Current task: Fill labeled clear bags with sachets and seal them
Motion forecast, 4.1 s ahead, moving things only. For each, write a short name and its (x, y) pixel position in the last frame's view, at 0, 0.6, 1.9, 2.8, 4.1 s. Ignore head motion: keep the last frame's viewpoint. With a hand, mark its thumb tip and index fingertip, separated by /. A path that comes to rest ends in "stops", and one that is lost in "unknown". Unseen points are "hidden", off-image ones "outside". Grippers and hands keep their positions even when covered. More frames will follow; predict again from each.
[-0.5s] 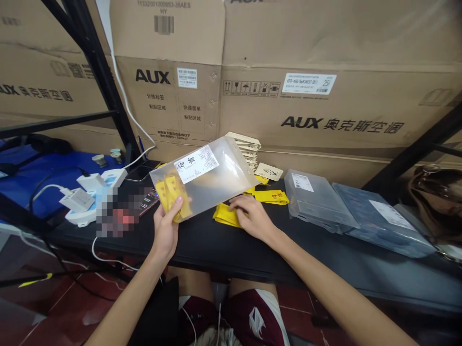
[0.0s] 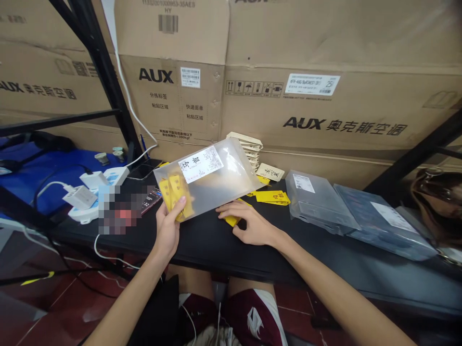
yellow sachet with red lettering: (232, 217) (233, 211) (225, 220) (181, 196) (191, 199)
yellow sachet with red lettering: (273, 198) (273, 198) hidden (268, 195) (279, 172)
left hand: (186, 196)/(185, 192) (186, 196)/(185, 191) (211, 216)/(208, 204) (187, 196)/(182, 192) (193, 199)/(188, 196)
right hand: (232, 225)/(219, 220) (233, 214)/(230, 212) (235, 222)/(232, 207) (277, 202)/(264, 188) (278, 186)/(285, 162)

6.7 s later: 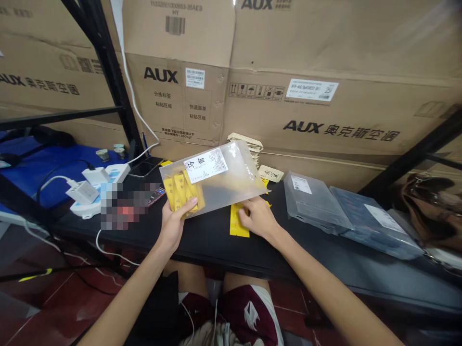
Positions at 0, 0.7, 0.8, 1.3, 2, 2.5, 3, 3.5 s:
yellow sachet with red lettering: (240, 219) (275, 172) (284, 166) (299, 176) (222, 218) (190, 189) (201, 195) (205, 198)
yellow sachet with red lettering: (253, 210) (253, 210) (253, 210) (253, 210) (253, 210) (253, 210) (268, 192) (288, 169)
left hand: (198, 197)/(191, 188) (199, 198)/(193, 188) (202, 200)/(195, 189) (204, 201)/(198, 190) (210, 207)/(210, 200) (172, 185)/(180, 181) (183, 187)/(187, 182) (189, 189)/(192, 185)
right hand: (243, 208)/(232, 204) (266, 184)/(273, 171) (272, 178)/(279, 171) (275, 191)/(280, 162) (229, 226)/(222, 210) (266, 189)/(263, 190) unknown

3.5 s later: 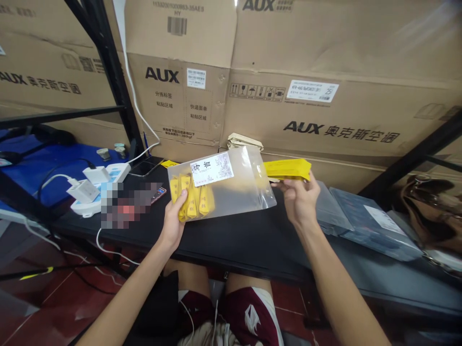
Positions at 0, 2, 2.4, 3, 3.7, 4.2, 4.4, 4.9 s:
yellow sachet with red lettering: (287, 169) (209, 196) (212, 198) (219, 207) hidden hidden hidden hidden
yellow sachet with red lettering: hidden hidden (260, 177) (247, 200) (204, 181) (220, 201) (218, 200) (213, 196)
yellow sachet with red lettering: hidden hidden hidden hidden (253, 187) (264, 179) (269, 175) (278, 167)
left hand: (189, 189)/(192, 185) (185, 189)/(190, 185) (186, 191)/(191, 186) (199, 195)/(197, 192) (173, 188)/(179, 181) (192, 190)/(195, 187) (192, 190)/(194, 187) (185, 189)/(189, 185)
right hand: (280, 180)/(287, 168) (264, 200)/(253, 186) (264, 181)/(264, 166) (249, 207)/(249, 191) (252, 191)/(251, 182) unknown

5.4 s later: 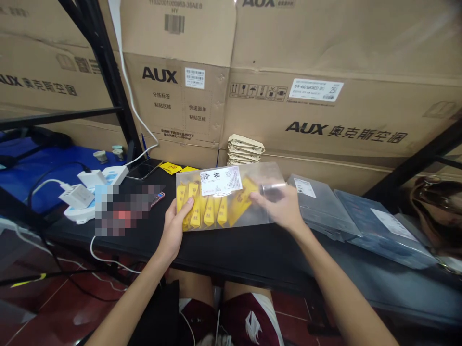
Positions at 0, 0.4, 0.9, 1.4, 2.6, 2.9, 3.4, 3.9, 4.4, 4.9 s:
yellow sachet with red lettering: (242, 200) (233, 209) (213, 175) (223, 184) (233, 194) (232, 196) (232, 198) (233, 202) (229, 204) hidden
yellow sachet with red lettering: hidden hidden (240, 191) (236, 205) (248, 204) stops
left hand: (194, 196)/(194, 193) (199, 199)/(199, 198) (171, 190)/(176, 183) (176, 191)/(182, 186) (184, 193)/(186, 188) (187, 193)/(187, 188) (188, 194)/(188, 192) (189, 194)/(189, 190) (190, 196)/(191, 193) (172, 191)/(179, 185)
right hand: (251, 193)/(253, 184) (240, 200)/(234, 193) (239, 194)/(234, 186) (232, 209)/(224, 200) (263, 186)/(264, 177) (264, 190)/(256, 191) (256, 191)/(241, 185) (254, 195)/(239, 188) (250, 197)/(236, 192) (253, 190)/(253, 184)

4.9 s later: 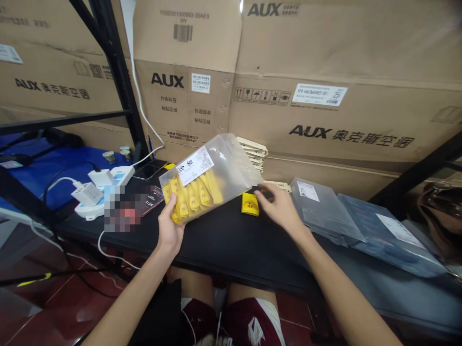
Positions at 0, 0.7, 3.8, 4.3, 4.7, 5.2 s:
yellow sachet with red lettering: hidden hidden hidden (224, 208) (226, 210) (269, 170)
left hand: (177, 192)/(183, 186) (183, 194)/(187, 188) (171, 193)/(172, 187) (170, 193)/(173, 186) (171, 192)/(173, 186) (178, 193)/(177, 188)

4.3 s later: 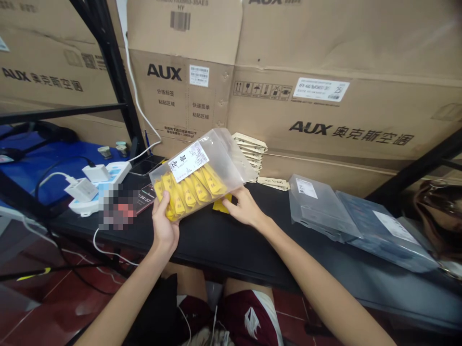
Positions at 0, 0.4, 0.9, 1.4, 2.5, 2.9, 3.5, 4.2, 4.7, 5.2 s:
yellow sachet with red lettering: (222, 204) (224, 207) (268, 166) (252, 189) (265, 202) (252, 189) (241, 190) (211, 169) hidden hidden
left hand: (167, 189)/(170, 182) (168, 188)/(170, 182) (175, 189)/(175, 184) (182, 191)/(182, 190) (188, 193)/(188, 189) (188, 192)/(187, 189) (188, 192)/(186, 191) (163, 188)/(168, 181) (173, 188)/(173, 183) (173, 189)/(174, 184)
right hand: (223, 200)/(212, 194) (231, 212)/(215, 201) (266, 172)/(270, 148) (254, 189)/(254, 179) (268, 195)/(255, 188) (253, 184)/(247, 165) (245, 172)/(248, 170) (223, 196)/(217, 190) (216, 198)/(214, 181) unknown

